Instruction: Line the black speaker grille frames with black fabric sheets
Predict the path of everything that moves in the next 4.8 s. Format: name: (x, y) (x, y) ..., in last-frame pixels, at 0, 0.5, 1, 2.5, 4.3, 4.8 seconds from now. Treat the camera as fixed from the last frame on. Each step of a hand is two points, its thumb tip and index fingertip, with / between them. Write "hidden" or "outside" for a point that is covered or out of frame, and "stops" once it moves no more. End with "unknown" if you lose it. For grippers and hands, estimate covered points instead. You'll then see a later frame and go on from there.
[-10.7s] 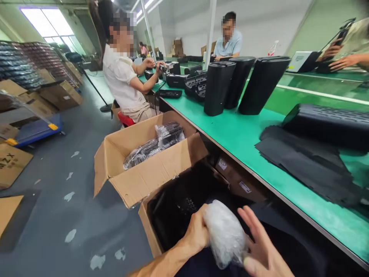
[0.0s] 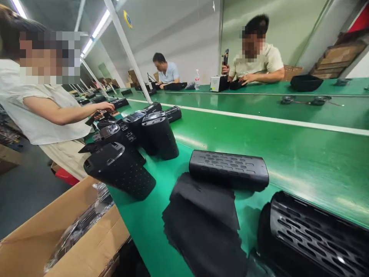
black fabric sheet: (202, 237) (202, 237) (208, 264) outside outside outside

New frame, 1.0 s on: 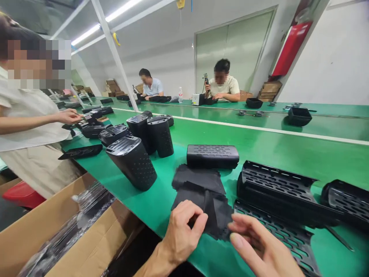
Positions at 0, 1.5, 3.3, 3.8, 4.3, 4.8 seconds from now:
black speaker grille frame: (280, 240) (287, 264) outside (277, 275) outside outside
black fabric sheet: (205, 210) (280, 264) outside outside outside outside
left hand: (203, 215)/(201, 226) (253, 224)/(234, 223) (237, 232)/(237, 220) (235, 233)/(235, 218) (232, 242)/(233, 221) (233, 244)/(234, 221)
right hand: (226, 230)/(225, 217) (327, 265)/outside outside outside/(301, 276) outside/(304, 271) outside

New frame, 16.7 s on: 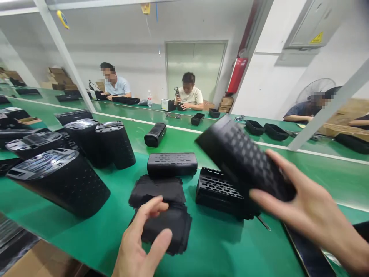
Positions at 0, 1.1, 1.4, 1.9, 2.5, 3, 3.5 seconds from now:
black speaker grille frame: (245, 163) (253, 156) stops
black fabric sheet: (164, 227) (165, 221) (164, 220) (159, 218) (160, 221) (196, 196) (223, 193)
left hand: (166, 234)/(157, 196) (160, 222)/(157, 228) (158, 220)/(156, 226) (150, 216)/(149, 223) (158, 229)/(160, 239) (190, 196)/(187, 199) (204, 176)/(197, 183)
right hand: (259, 231)/(264, 182) (275, 181)/(274, 178) (259, 177)/(259, 176) (237, 178)/(236, 178) (171, 226)/(175, 216) (208, 190)/(221, 192) (241, 186)/(250, 196)

